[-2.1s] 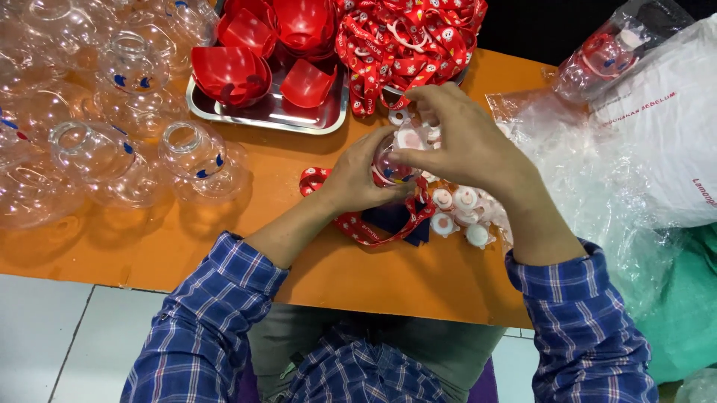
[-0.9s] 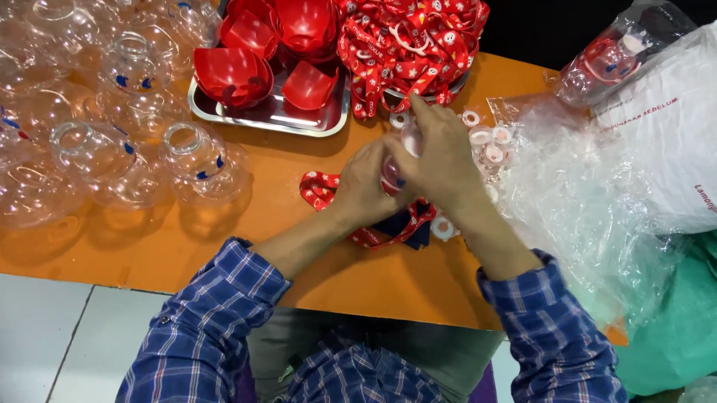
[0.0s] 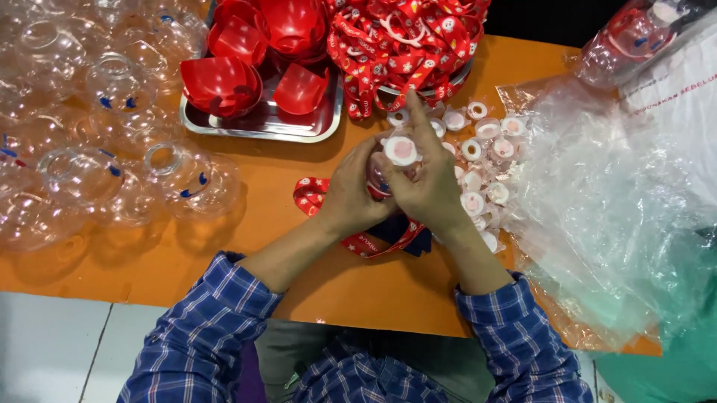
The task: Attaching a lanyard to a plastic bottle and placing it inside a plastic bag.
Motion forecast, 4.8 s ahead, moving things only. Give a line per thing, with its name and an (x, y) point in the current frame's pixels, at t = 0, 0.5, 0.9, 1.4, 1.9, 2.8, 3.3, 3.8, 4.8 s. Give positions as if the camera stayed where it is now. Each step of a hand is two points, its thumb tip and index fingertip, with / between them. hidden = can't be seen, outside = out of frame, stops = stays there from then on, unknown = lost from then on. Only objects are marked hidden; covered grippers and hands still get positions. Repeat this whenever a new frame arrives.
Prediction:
clear bottle with red shell and white cap: (391, 168) (396, 166) (369, 145) (386, 144) (371, 147) (368, 144) (371, 145) (375, 147) (376, 150)
red printed lanyard: (367, 246) (367, 246) (354, 240) (362, 240) (368, 244) (365, 243) (363, 244) (365, 242) (359, 245)
left hand: (414, 191)/(389, 136) (407, 182)/(392, 137) (395, 168)/(370, 123) (373, 173)/(365, 100) (376, 182)/(356, 144) (366, 196)/(360, 146) (370, 197)/(367, 152) (370, 202)/(353, 100) (456, 254)/(454, 237)
right hand: (372, 160)/(408, 94) (378, 168)/(423, 108) (353, 211)/(399, 114) (396, 178)/(413, 115) (409, 155)/(397, 156) (411, 144)/(388, 141) (398, 167)/(386, 148) (416, 168)/(416, 126) (581, 202)/(615, 194)

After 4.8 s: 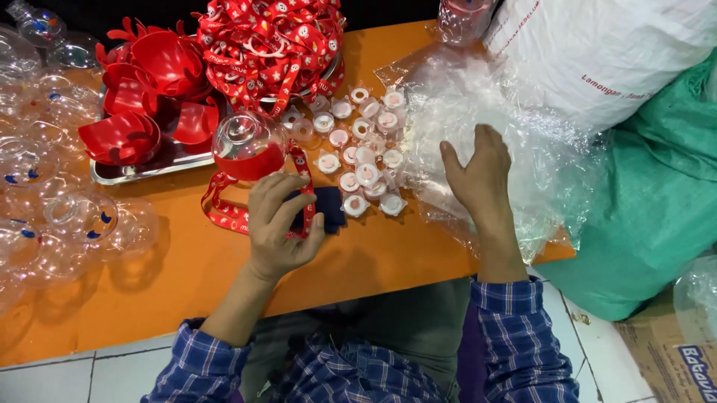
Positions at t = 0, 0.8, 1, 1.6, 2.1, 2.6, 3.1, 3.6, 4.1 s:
clear plastic bag: (476, 168) (310, 231) (309, 256) (277, 324) (269, 158) (237, 94) (235, 68) (232, 70) (191, 80)
left hand: (321, 212)/(317, 199) (268, 195)/(264, 170) (261, 207)/(257, 177) (230, 232)/(243, 201) (204, 156)/(209, 164) (218, 135)/(220, 138) (230, 136)/(231, 142) (164, 121)/(215, 125) (241, 179)/(224, 123)
right hand: (443, 144)/(477, 130) (307, 281)/(299, 237) (326, 222)/(329, 175) (293, 212)/(288, 216) (249, 141)/(254, 137) (261, 116)/(263, 108) (269, 114)/(264, 107) (287, 117)/(286, 84) (238, 179)/(244, 103)

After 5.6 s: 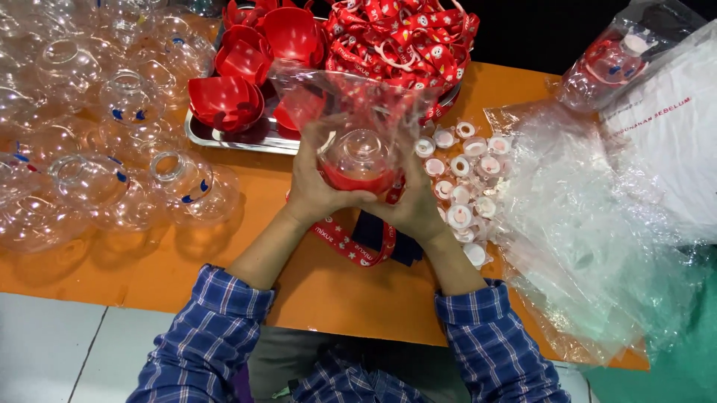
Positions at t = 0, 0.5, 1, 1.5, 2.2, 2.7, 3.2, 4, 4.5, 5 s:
clear plastic bag: (356, 121) (369, 118) (368, 127) (364, 123) (364, 133) (369, 138) (371, 144) (369, 145) (368, 157) (371, 156)
left hand: (380, 201)/(340, 119) (388, 206)/(352, 122) (384, 204)/(343, 119) (371, 204)/(337, 114) (373, 202)/(347, 132) (378, 202)/(352, 144) (380, 199)/(364, 165) (369, 198)/(356, 133) (371, 206)/(362, 176) (378, 208)/(365, 166)
right hand: (348, 198)/(384, 129) (356, 202)/(389, 130) (352, 198)/(379, 138) (361, 205)/(414, 119) (363, 194)/(390, 135) (357, 201)/(374, 154) (360, 198)/(408, 130) (365, 188)/(395, 128) (352, 198)/(374, 160) (358, 197)/(380, 163)

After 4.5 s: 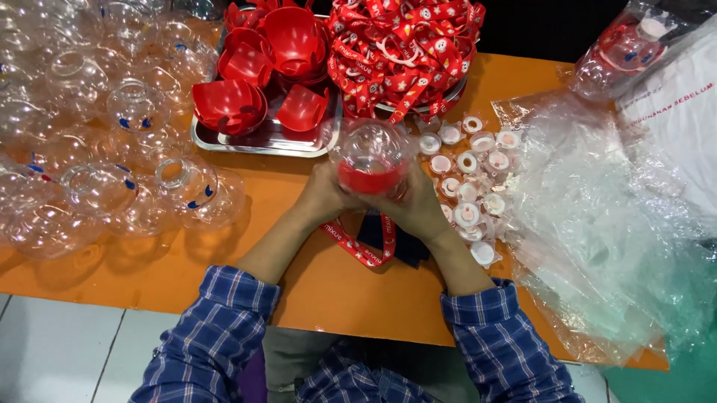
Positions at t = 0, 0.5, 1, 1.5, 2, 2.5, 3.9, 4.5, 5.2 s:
clear bottle with red shell and white cap: (372, 160) (376, 162) (376, 152) (359, 161) (346, 213) (349, 192) stops
red printed lanyard: (358, 252) (361, 254) (364, 262) (357, 274) (352, 244) (346, 229) (386, 232) (414, 196) (349, 98)
clear plastic bag: (372, 154) (375, 155) (375, 142) (361, 165) (351, 185) stops
left hand: (377, 204)/(367, 173) (383, 206)/(369, 164) (383, 207)/(368, 145) (385, 223)/(315, 135) (350, 176)/(342, 158) (314, 175)/(328, 148) (318, 162)/(328, 146) (423, 241)/(391, 113) (349, 91)/(363, 33)
right hand: (356, 196)/(378, 157) (362, 195)/(384, 160) (371, 183)/(396, 130) (379, 196)/(400, 143) (378, 170)/(384, 181) (410, 167)/(402, 158) (407, 179)/(428, 140) (466, 121)/(439, 102) (394, 166)/(409, 108)

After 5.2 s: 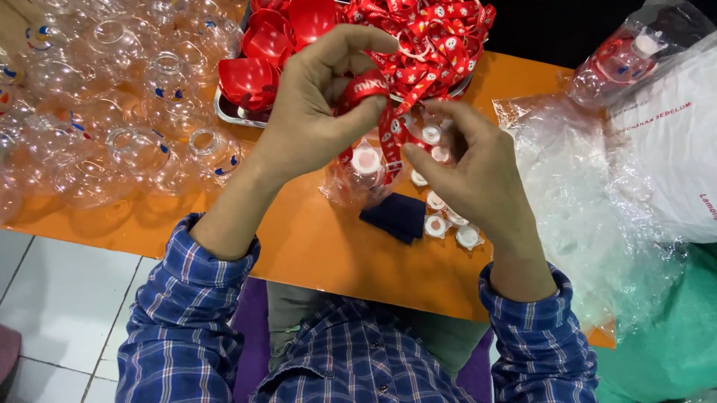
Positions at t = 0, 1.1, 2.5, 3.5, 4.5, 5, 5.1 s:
red printed lanyard: (375, 95) (394, 80) (397, 52) (404, 73) (410, 72) (411, 55) (413, 65)
left hand: (378, 93)/(395, 52) (364, 89)/(385, 84) (390, 60)/(423, 25) (360, 90)/(360, 86) (399, 98)/(395, 98) (364, 84)/(372, 59) (365, 99)/(363, 80)
right hand: (405, 152)/(421, 106) (412, 101)/(400, 59) (408, 65)/(389, 100) (424, 94)/(433, 82) (421, 89)/(435, 71) (460, 54)/(469, 52) (458, 53)/(454, 34)

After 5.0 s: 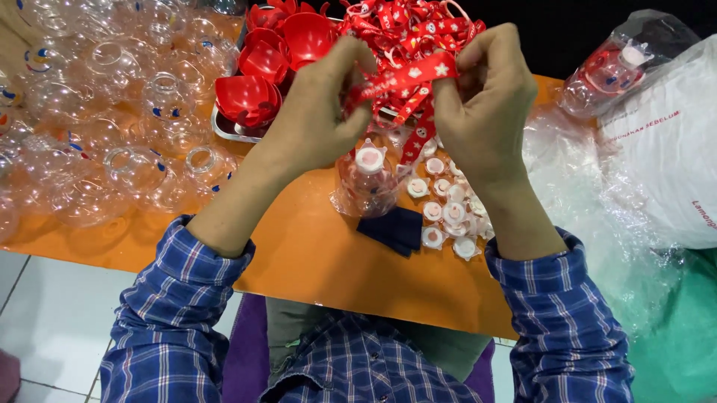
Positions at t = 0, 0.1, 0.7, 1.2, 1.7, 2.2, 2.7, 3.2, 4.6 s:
clear bottle with red shell and white cap: (370, 178) (370, 178) (370, 178) (365, 156) (370, 163) (380, 171) (377, 168) (367, 162) (367, 160)
red printed lanyard: (403, 76) (405, 85) (398, 94) (382, 83) (393, 123) (407, 155) (413, 139) (393, 61) (398, 54)
clear plastic bag: (367, 179) (367, 179) (367, 179) (364, 157) (366, 168) (376, 176) (372, 172) (364, 161) (365, 158)
left hand: (358, 104)/(365, 80) (359, 118)/(357, 100) (353, 121)/(371, 97) (343, 103)/(350, 84) (363, 122)/(354, 123) (372, 153)/(381, 142) (380, 134)/(393, 127) (384, 69)/(399, 43) (387, 67)/(397, 40)
right hand: (451, 75)/(459, 74) (448, 74)/(444, 57) (423, 102)/(440, 89) (400, 91)/(416, 85) (402, 148)/(417, 134) (435, 155)/(415, 138) (439, 134)/(419, 117) (415, 76)/(409, 73) (420, 65)/(424, 54)

